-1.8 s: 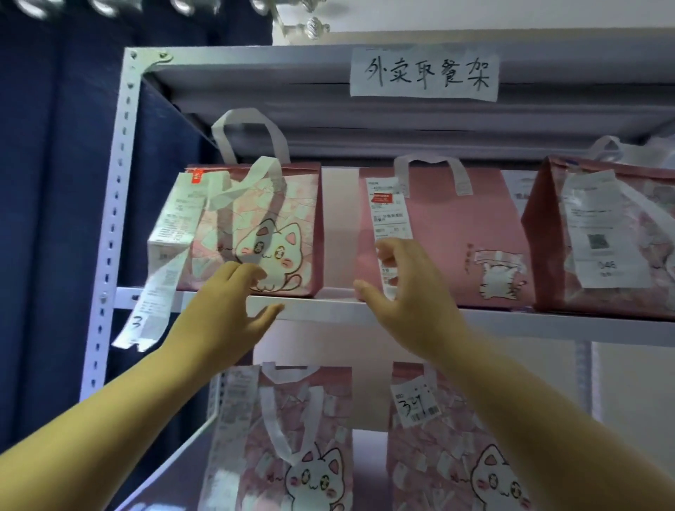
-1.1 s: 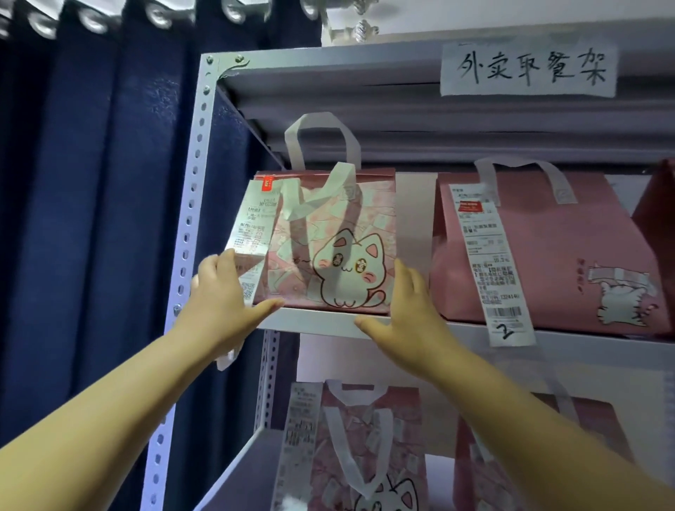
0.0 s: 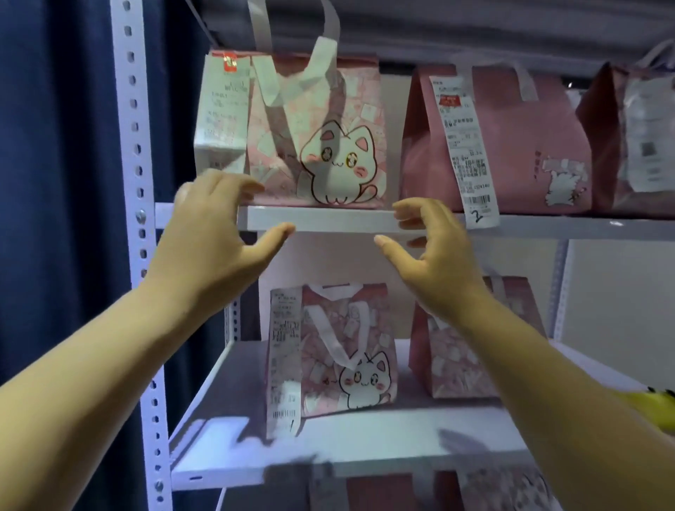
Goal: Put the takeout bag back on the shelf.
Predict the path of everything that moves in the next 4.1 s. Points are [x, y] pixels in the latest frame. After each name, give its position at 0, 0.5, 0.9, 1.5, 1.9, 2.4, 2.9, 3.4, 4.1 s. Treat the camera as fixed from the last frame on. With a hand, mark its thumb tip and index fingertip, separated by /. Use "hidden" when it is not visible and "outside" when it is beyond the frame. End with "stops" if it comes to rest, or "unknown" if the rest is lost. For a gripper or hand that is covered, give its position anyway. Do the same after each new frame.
pink cat-print bag with long receipt and drooping handle: [335, 350] [335, 350] [335, 350] [332, 356] [323, 366] [317, 366] stops
pink cat-print bag with label marked 329: [475, 339] [475, 339] [475, 339] [475, 339] [475, 339] [475, 339] [475, 339] [475, 339] [493, 342]
left hand: [291, 221]/[262, 182] [328, 369]/[307, 342] [298, 382]/[271, 360] [279, 401]/[260, 385] [261, 414]/[253, 393] [251, 413]/[230, 388] [413, 407]/[403, 398] [472, 388]/[440, 352] [467, 403]/[451, 374]
right hand: [378, 234]/[392, 208] [397, 358]/[403, 345] [381, 381]/[400, 355] [378, 403]/[382, 380] [369, 419]/[376, 392] [390, 405]/[398, 385] [479, 414]/[480, 409] [548, 389]/[563, 364] [548, 406]/[548, 386]

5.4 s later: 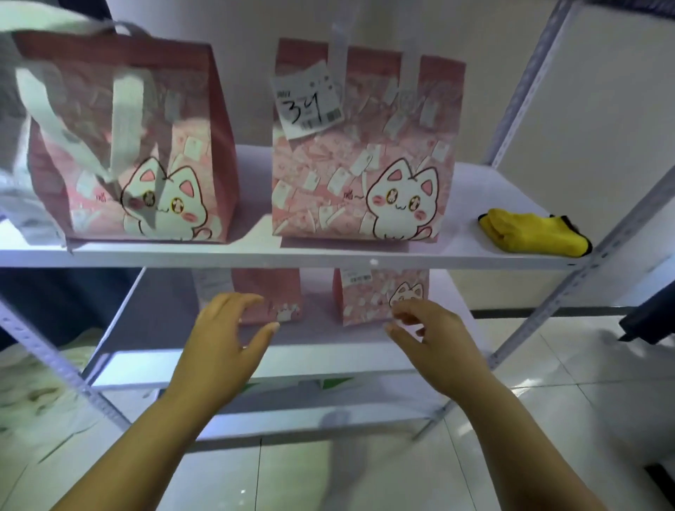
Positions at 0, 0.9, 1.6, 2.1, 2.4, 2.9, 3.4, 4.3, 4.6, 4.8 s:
plain pink bag with receipt 366: [258, 292] [258, 292] [250, 277] [214, 302] [207, 307] [196, 306] stops
pink cat-print bag with label J8022: [382, 293] [382, 293] [382, 293] [382, 293] [382, 293] [382, 293] [382, 293] [369, 300] [353, 312] [344, 319]
left hand: [274, 323]/[262, 299] [221, 349]/[206, 332] [223, 342]/[204, 328] [180, 370]/[160, 354] [170, 373]/[151, 358] [236, 381]/[224, 367] [336, 344]/[325, 323] [341, 341]/[328, 325] [323, 355]/[310, 339] [314, 364]/[301, 348]
right hand: [388, 324]/[390, 313] [298, 332]/[307, 322] [285, 328]/[291, 321] [253, 357]/[260, 348] [245, 366]/[253, 354] [291, 369]/[295, 365] [390, 332]/[397, 325] [397, 327]/[408, 318] [383, 344]/[395, 330] [375, 354]/[387, 339]

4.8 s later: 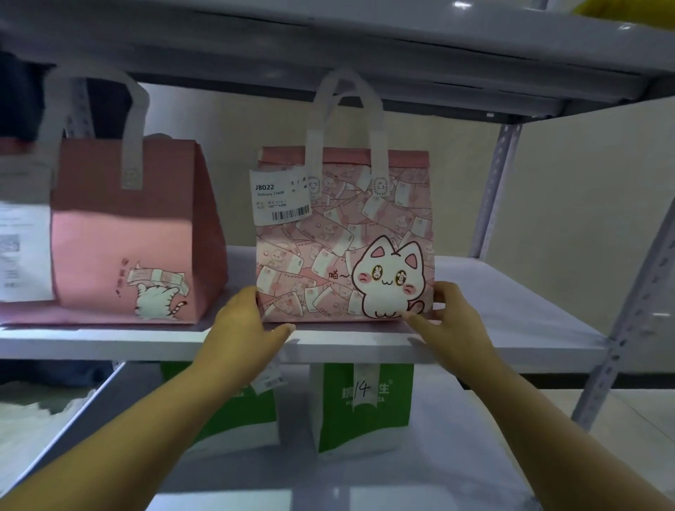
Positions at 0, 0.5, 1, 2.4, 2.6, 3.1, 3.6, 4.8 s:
pink cat-print bag with label J8022: [345, 236] [340, 311] stops
green Mister Pizza bag with label J8022: [232, 409] [232, 409] [232, 409] [202, 385] [179, 393] [159, 400] [130, 401] [130, 401]
left hand: [293, 320]/[272, 294] [278, 328]/[252, 289] [221, 471]/[206, 435] [143, 481]/[134, 460] [109, 499]/[98, 472] outside/[57, 494] [226, 508]/[214, 500] [316, 463]/[313, 438]
right hand: [402, 312]/[420, 286] [411, 312]/[431, 286] [347, 415]/[353, 395] [211, 481]/[222, 459] [184, 501]/[194, 477] [181, 509]/[194, 479] [320, 489]/[321, 490] [382, 472]/[393, 443]

